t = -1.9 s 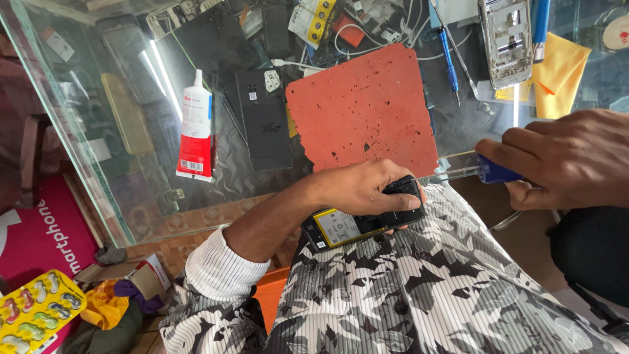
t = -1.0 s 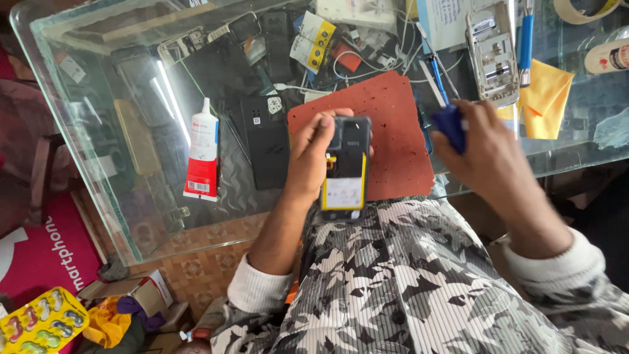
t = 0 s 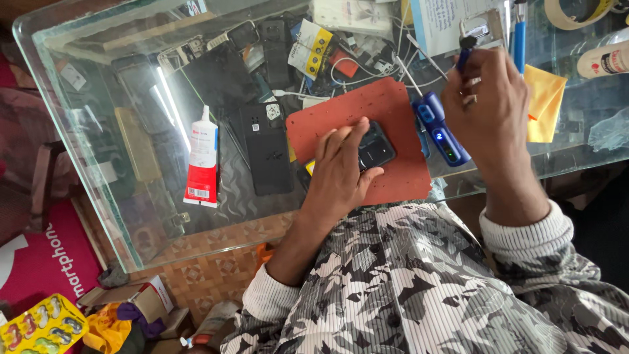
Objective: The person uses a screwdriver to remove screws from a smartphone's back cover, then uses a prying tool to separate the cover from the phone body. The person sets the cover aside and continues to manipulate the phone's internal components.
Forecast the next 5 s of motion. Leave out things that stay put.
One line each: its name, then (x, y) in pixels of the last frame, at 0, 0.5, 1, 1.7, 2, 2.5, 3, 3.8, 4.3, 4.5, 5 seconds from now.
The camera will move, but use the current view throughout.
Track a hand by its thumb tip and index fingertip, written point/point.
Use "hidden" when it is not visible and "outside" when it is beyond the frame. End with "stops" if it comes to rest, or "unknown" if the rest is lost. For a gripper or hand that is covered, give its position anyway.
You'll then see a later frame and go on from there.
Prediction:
small blue screwdriver: (463, 59) (405, 123) (398, 128) (391, 125) (391, 123) (394, 124) (403, 124) (392, 116) (385, 111) (385, 114) (384, 122)
left hand: (385, 172)/(363, 119) (378, 177)/(357, 146) (378, 175)/(359, 146) (378, 174)/(358, 145) (377, 174)/(358, 145) (376, 173)/(358, 145) (375, 172)/(356, 143) (378, 173)/(359, 143) (376, 172)/(359, 144) stops
right hand: (452, 76)/(467, 70) (403, 128)/(427, 117) (384, 133)/(404, 121) (381, 127)/(397, 112) (384, 125)/(400, 110) (384, 134)/(402, 112) (397, 127)/(417, 107) (378, 130)/(383, 124) (375, 116)/(384, 95) (381, 124)/(387, 108) (390, 124)/(394, 115)

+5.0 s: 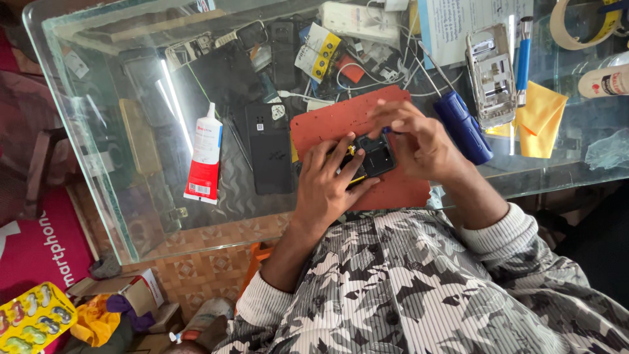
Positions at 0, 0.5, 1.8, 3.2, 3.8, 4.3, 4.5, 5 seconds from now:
small blue screwdriver: (386, 130) (393, 121) (399, 114) (376, 136) (379, 133) (384, 120) (383, 127) (387, 117)
left hand: (376, 182)/(359, 154) (378, 181)/(361, 152) (379, 181)/(362, 151) (378, 179)/(361, 149) (377, 179)/(360, 150) (381, 176)/(364, 147) (384, 176)/(366, 146) (388, 171)/(370, 141)
right hand: (391, 132)/(396, 123) (385, 124)/(403, 98) (391, 127)/(411, 95) (385, 139)/(385, 130) (387, 137)/(386, 123) (376, 122)/(386, 95) (385, 132)/(392, 112) (385, 118)/(396, 91)

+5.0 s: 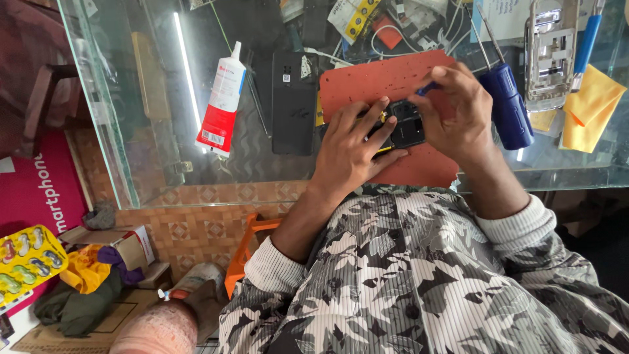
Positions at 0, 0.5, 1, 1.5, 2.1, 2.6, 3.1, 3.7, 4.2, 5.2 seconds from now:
black smartphone with exposed yellow battery: (386, 130) (382, 130) (385, 128) (395, 125) (365, 122) (341, 133) (341, 133) (341, 133) hidden hidden
small blue screwdriver: (426, 89) (418, 96) (464, 76) (440, 96) (451, 78) (451, 78) (451, 78) hidden hidden hidden
silver phone housing frame: (550, 53) (550, 53) (550, 53) (550, 53) (514, 40) (511, 31) (358, 147) (205, 274) (159, 283) (46, 150)
small phone board with white-edged screen: hidden hidden hidden hidden hidden hidden hidden (231, 113) (246, 106) (89, 137)
left hand: (404, 155)/(391, 121) (400, 156)/(387, 121) (400, 155)/(383, 123) (400, 132)/(390, 107) (365, 154)/(358, 152) (381, 165)/(381, 152) (329, 146)/(373, 107) (209, 260)/(220, 223) (175, 266)/(194, 233) (98, 148)/(123, 124)
right hand: (412, 97)/(433, 67) (413, 104)/(431, 83) (448, 88)/(491, 55) (455, 103)/(464, 93) (479, 73)/(535, 43) (487, 62)/(529, 50) (362, 163)/(388, 107) (285, 153)/(277, 141) (259, 108)/(232, 87) (105, 159)/(104, 119)

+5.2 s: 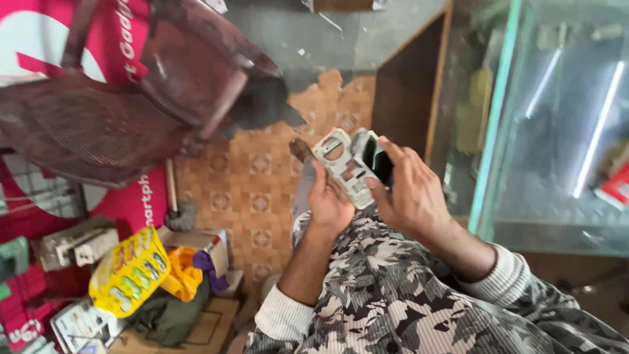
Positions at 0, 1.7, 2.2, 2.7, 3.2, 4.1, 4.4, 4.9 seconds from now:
silver phone housing frame: (345, 168) hidden outside hidden hidden hidden hidden hidden
small phone board with white-edged screen: (374, 157) hidden outside hidden hidden hidden hidden hidden
left hand: (311, 160)/(338, 138) outside outside outside (258, 18)/(256, 5) (583, 245)/(602, 214) outside (612, 201)/(628, 160)

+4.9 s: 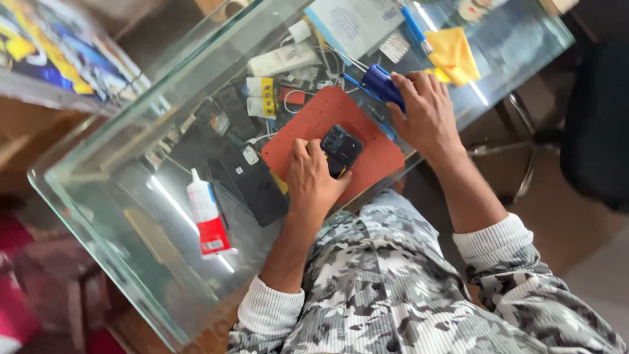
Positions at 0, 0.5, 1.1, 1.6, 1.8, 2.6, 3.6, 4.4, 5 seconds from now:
black smartphone with exposed yellow battery: (332, 157) (330, 167) (321, 173) (326, 155) (319, 158) (270, 246) (333, 187) (336, 152) (336, 152)
dark blue cylindrical tool with metal prongs: (385, 87) (383, 57) stops
small blue screwdriver: (362, 88) (362, 88) (362, 88) (362, 88) (362, 88) (362, 88) (362, 88) (366, 80) (343, 118)
left hand: (350, 171)/(320, 140) (345, 177)/(310, 156) (337, 181)/(314, 154) (339, 178)/(328, 135) (336, 179)/(327, 137) (277, 258)/(265, 221) (338, 201)/(336, 162) (365, 167)/(324, 133) (367, 171)/(327, 135)
right hand: (392, 106)/(397, 72) (371, 120)/(366, 99) (329, 140)/(315, 139) (340, 116)/(312, 127) (334, 120)/(308, 131) (281, 195)/(255, 191) (354, 136)/(345, 132) (365, 98)/(369, 75) (350, 130)/(358, 112)

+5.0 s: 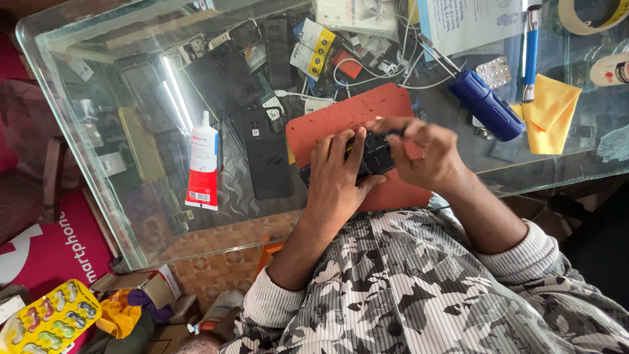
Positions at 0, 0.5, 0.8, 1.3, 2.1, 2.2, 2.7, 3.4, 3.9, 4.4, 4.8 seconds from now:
black smartphone with exposed yellow battery: (364, 157) (362, 158) (364, 158) (365, 158) (365, 159) (366, 159) (369, 161) (356, 167) stops
small blue screwdriver: (391, 132) (382, 133) (387, 129) (386, 132) (392, 124) (394, 131) (444, 110) (442, 98) (430, 87) (434, 101) (434, 101)
left hand: (383, 182)/(363, 128) (381, 179)/(363, 129) (382, 181)/(364, 130) (382, 181)/(365, 130) (384, 180)/(365, 130) (385, 181)/(364, 130) (369, 130)/(368, 128) (380, 129)/(376, 133) (308, 138)/(299, 135) (265, 169)/(254, 157) (246, 168)/(244, 157)
right hand: (389, 137)/(410, 131) (376, 148)/(391, 135) (379, 136)/(402, 121) (385, 136)/(400, 122) (384, 131)/(404, 114) (394, 132)/(410, 119) (426, 119)/(479, 89) (440, 120)/(446, 77) (439, 121)/(435, 88) (403, 156)/(402, 113) (391, 188)/(386, 134)

